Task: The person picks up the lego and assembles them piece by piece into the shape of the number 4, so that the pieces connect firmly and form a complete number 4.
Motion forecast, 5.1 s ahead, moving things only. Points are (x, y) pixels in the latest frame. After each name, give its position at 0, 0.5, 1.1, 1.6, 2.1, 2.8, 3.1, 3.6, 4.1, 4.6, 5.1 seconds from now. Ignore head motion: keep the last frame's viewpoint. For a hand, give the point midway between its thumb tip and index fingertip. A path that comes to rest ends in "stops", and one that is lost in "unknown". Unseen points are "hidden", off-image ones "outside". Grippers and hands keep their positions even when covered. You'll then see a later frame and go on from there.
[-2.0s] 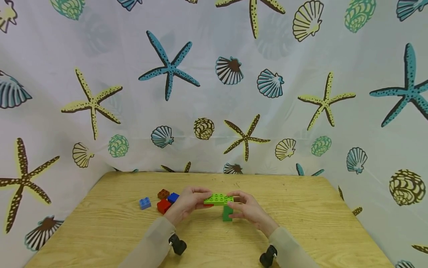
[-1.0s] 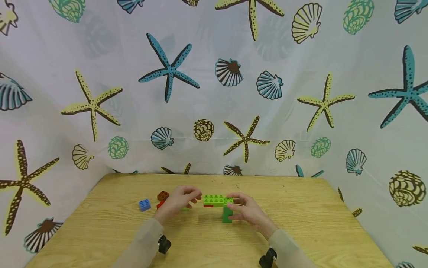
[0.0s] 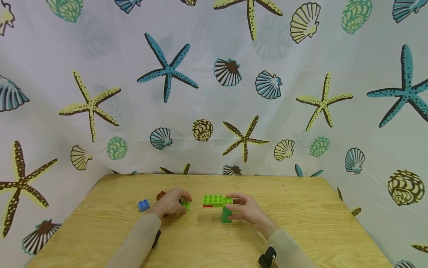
small lime green lego brick: (186, 205) (187, 204) (193, 193) (203, 188) (216, 191) (227, 196) (228, 198) stops
left hand: (180, 199) (182, 197) (188, 186) (198, 182) (208, 185) (217, 189) (217, 191) stops

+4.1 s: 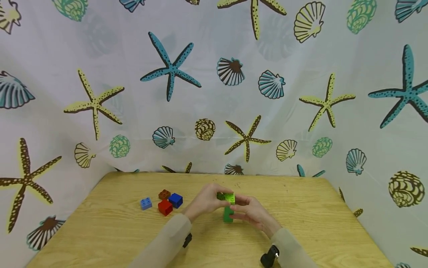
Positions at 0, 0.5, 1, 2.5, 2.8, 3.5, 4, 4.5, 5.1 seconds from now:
left hand: (219, 192) (219, 193) (219, 192) (204, 175) (195, 179) (175, 190) stops

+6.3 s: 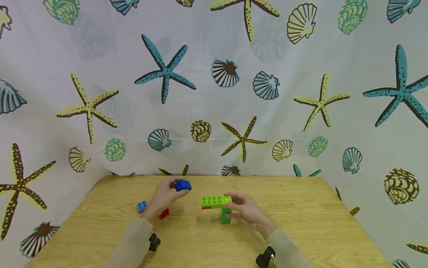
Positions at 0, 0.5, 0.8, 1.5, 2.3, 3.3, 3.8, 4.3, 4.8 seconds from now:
dark blue lego brick: (183, 186) (193, 188) (201, 191) (209, 189) (222, 191) (225, 194) stops
left hand: (179, 180) (189, 181) (197, 184) (202, 180) (213, 184) (216, 186) stops

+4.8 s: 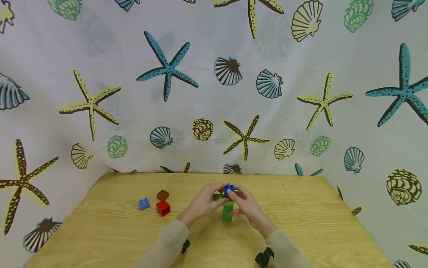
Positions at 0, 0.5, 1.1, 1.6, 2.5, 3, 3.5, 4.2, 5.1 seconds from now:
red lego brick: (163, 208) (163, 208) (163, 208) (163, 208) (163, 208) (163, 208) (163, 210) (166, 207) (173, 197)
left hand: (219, 186) (214, 181) (204, 182) (192, 181) (171, 191) (162, 197) (159, 203) (164, 199) (173, 189)

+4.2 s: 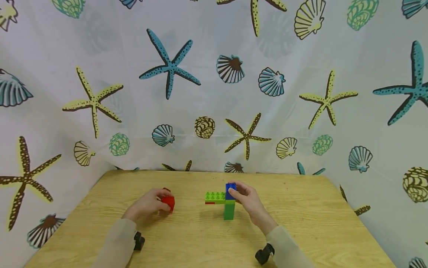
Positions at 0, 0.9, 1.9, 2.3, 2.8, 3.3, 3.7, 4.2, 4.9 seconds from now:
red lego brick: (168, 203) (175, 193) (196, 190) (203, 190) (209, 189) stops
left hand: (166, 195) (175, 186) (192, 183) (197, 182) (203, 182) (203, 177) (204, 178) stops

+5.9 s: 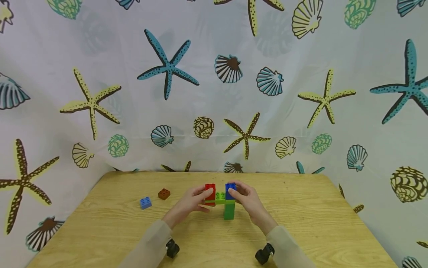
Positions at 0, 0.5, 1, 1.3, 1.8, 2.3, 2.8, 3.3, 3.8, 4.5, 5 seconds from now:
brown lego brick: (164, 194) (164, 194) (164, 194) (164, 194) (164, 194) (164, 194) (165, 194) (172, 190) (181, 186) (193, 179) (205, 178)
left hand: (203, 183) (192, 178) (183, 180) (177, 183) (166, 184) (163, 186) (163, 188) (169, 182) (177, 178) (188, 172) (196, 171)

